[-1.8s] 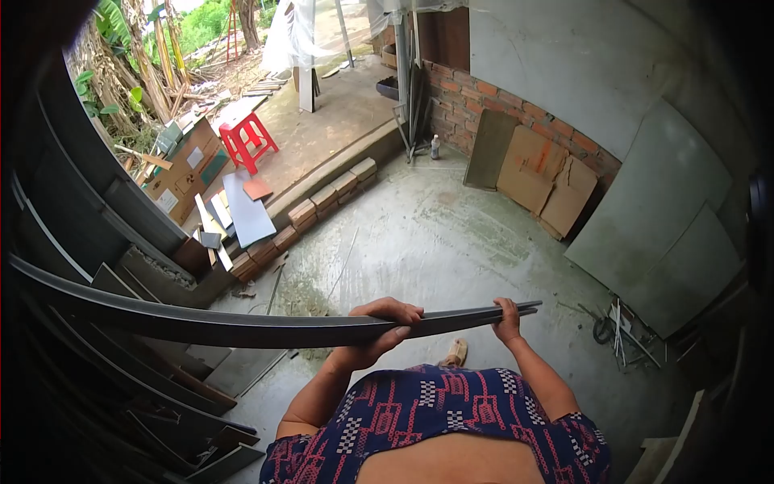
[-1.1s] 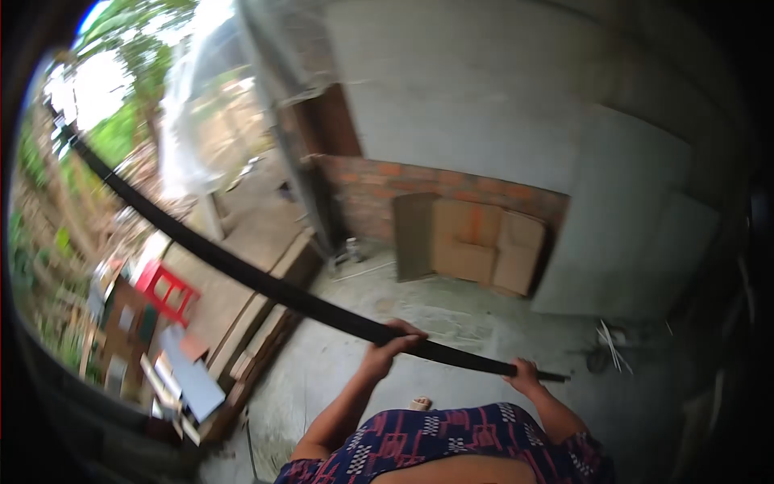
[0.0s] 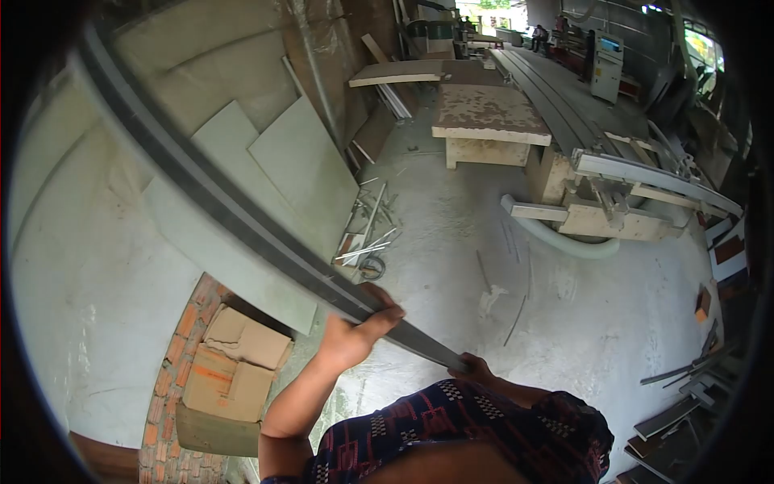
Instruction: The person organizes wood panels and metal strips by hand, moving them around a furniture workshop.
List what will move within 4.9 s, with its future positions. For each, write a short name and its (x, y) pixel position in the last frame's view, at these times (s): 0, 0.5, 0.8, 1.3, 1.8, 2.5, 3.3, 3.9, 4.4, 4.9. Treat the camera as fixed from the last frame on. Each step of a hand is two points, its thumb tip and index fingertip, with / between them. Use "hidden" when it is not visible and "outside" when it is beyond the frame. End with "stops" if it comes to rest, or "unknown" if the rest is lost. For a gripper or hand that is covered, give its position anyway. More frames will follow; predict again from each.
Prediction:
long dark grey strip: (302, 260) (473, 207) (470, 168) (480, 131) (489, 102) (478, 83) (508, 79) (514, 70) (503, 63) (501, 59)
long dark grey strip: (294, 272) (460, 229) (483, 203) (496, 174) (494, 143) (483, 126) (480, 132) stops
left hand: (396, 314)/(391, 309) (504, 245)/(506, 244) (477, 189)/(478, 190) (493, 141)/(493, 146) (501, 117)/(499, 119) (486, 96)/(481, 96) (514, 82)/(512, 85) (522, 78)/(521, 80) (514, 72)/(513, 74) (514, 67)/(514, 70)
right hand: (449, 373)/(455, 367) (505, 373)/(512, 372) (486, 347)/(496, 351) (501, 258)/(512, 264) (514, 181)/(528, 184) (498, 130)/(509, 132) (529, 146)/(536, 132) (535, 124)/(539, 113) (519, 97)/(524, 90) (521, 83)/(524, 78)

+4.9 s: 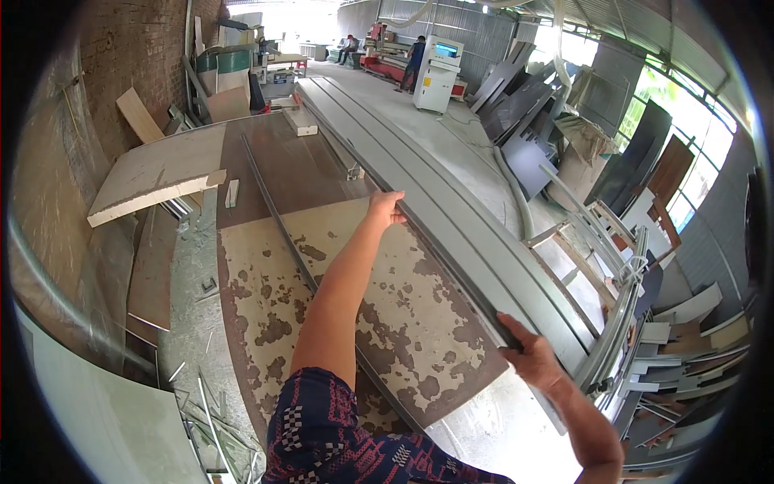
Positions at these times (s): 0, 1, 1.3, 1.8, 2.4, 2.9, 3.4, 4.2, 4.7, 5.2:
long dark grey strip: (385, 189) (434, 176) (481, 226) (547, 334) (559, 351) (542, 362) (551, 368) (516, 373) (499, 343) (478, 328)
left hand: (405, 191)/(401, 195) (446, 165)/(447, 174) (487, 210)/(493, 221) (563, 327)/(567, 337) (596, 387)/(598, 387) (576, 384)/(578, 387) (587, 403)/(588, 407) (550, 400)/(554, 397) (515, 344)/(508, 341) (476, 318)/(472, 322)
right hand: (504, 352)/(504, 316) (696, 388)/(699, 351) unknown

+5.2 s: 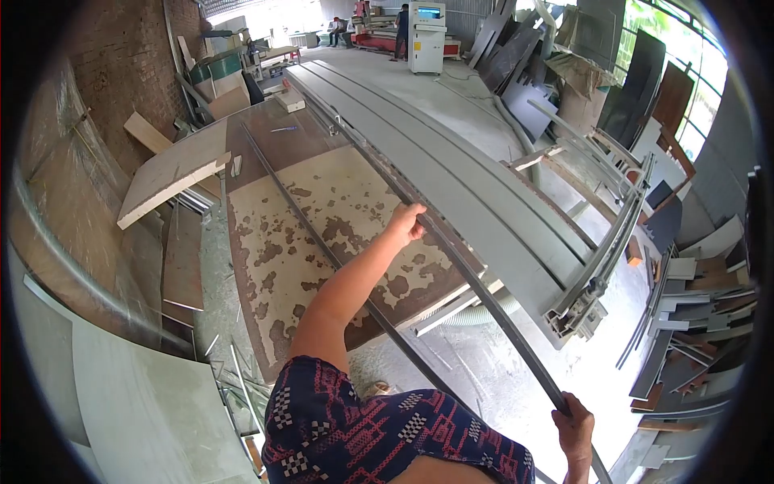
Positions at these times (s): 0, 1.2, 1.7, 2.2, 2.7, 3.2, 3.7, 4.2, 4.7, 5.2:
long dark grey strip: (409, 203) (408, 232) (403, 219) (397, 188) (378, 161) (372, 153) (361, 143) (353, 133) stops
left hand: (424, 207)/(420, 212) (423, 241)/(396, 228) (407, 220)/(384, 207) (398, 191)/(378, 183) (387, 172)/(370, 171) (394, 176)/(374, 173) (398, 178)/(375, 173) (400, 182)/(380, 177) (397, 180)/(379, 174) (381, 171)/(365, 166)
right hand: (556, 417)/(565, 397) (490, 374)/(493, 337) (528, 430)/(538, 387) (537, 409)/(542, 377) (504, 340)/(501, 309) (482, 299)/(477, 268) (454, 261)/(448, 235) (436, 240)/(430, 215) (429, 232)/(423, 208) (430, 249)/(423, 222)

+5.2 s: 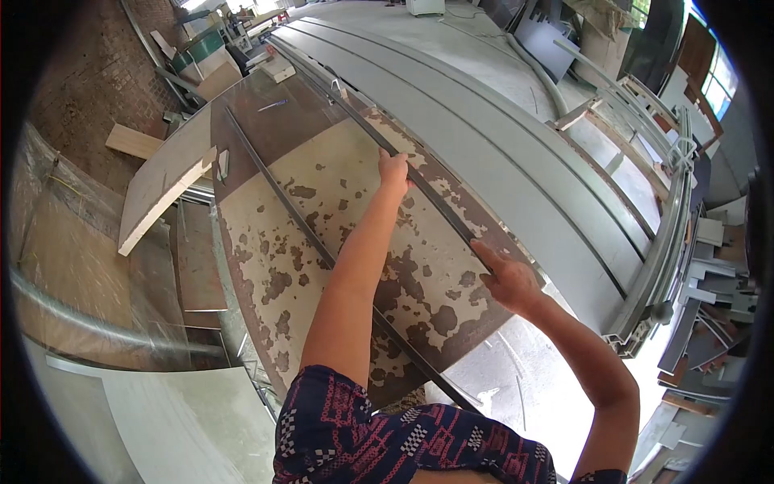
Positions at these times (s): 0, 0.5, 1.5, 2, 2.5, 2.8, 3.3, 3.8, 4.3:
long dark grey strip: (351, 111) (339, 106) (320, 93) (314, 91) stops
left hand: (404, 156)/(381, 148) (392, 148)/(387, 149) (380, 149)/(394, 155) (359, 138)/(369, 144) (363, 141)/(366, 143) (374, 144)/(373, 142) (356, 131)/(354, 130) (353, 121)/(354, 122) (358, 127)/(364, 132)
right hand: (485, 279)/(476, 242) (471, 258)/(459, 224) (436, 231)/(438, 190) (437, 255)/(433, 212) (439, 267)/(438, 229) (439, 267)/(437, 230) (436, 271)/(439, 232) (441, 264)/(440, 230) (414, 225)/(417, 202)

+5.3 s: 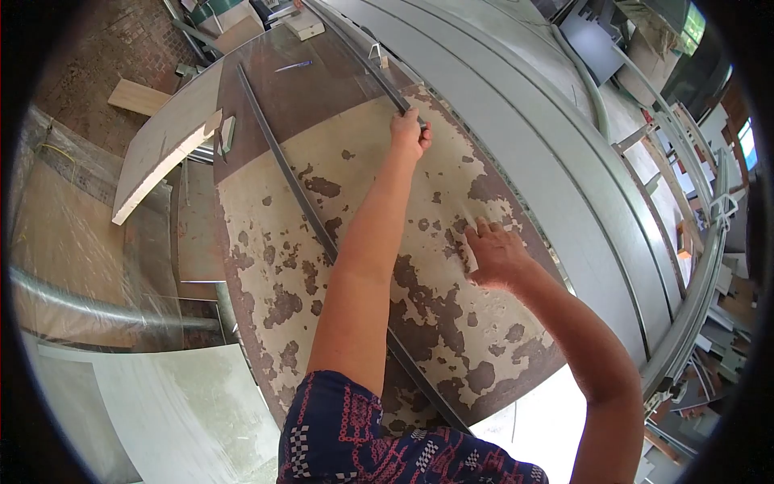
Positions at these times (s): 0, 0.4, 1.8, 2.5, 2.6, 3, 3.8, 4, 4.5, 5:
long dark grey strip: (353, 51) (360, 56) (478, 196) (535, 281) (543, 290) (523, 301) (505, 252) (493, 234) (458, 180) (445, 144)
left hand: (413, 110)/(413, 113) (445, 133)/(440, 135) (487, 214)/(466, 214) (477, 192)/(490, 192) (492, 210)/(500, 211) (511, 246)/(503, 250) (493, 205)/(465, 205) (486, 194)/(438, 179) (463, 163)/(423, 143) (456, 142)/(417, 124)
right hand: (474, 277)/(472, 229) (477, 278)/(475, 227) (585, 453)/(602, 426) outside outside outside outside/(594, 481) outside/(597, 467) (577, 460)/(590, 436) (572, 401)/(581, 369)

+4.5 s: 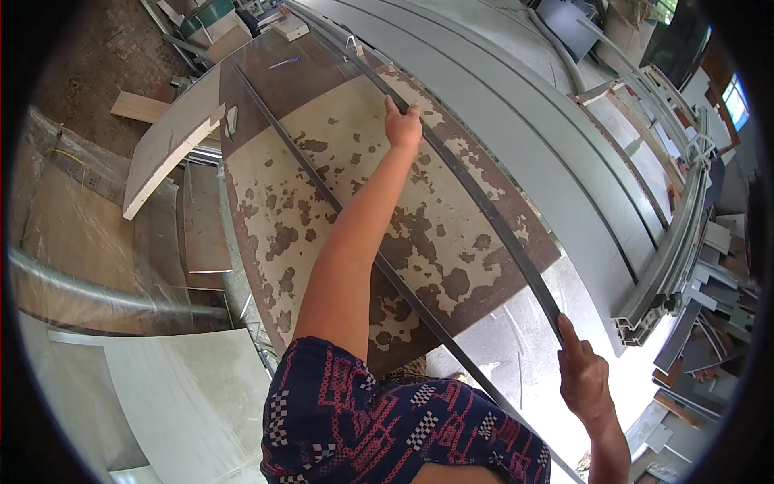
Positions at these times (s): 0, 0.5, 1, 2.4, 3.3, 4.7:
long dark grey strip: (397, 99) (392, 85) (376, 72) (363, 45) (395, 77) (304, 224)
left hand: (414, 105)/(385, 97) (410, 94)/(381, 87) (403, 92)/(380, 88) (392, 59)/(395, 64) (404, 72)/(407, 76) (330, 217)/(326, 218)
right hand: (567, 357)/(569, 317) (542, 286)/(537, 244) (507, 226)/(492, 183) (446, 121)/(444, 102) (567, 371)/(576, 335) (480, 423)/(486, 388)

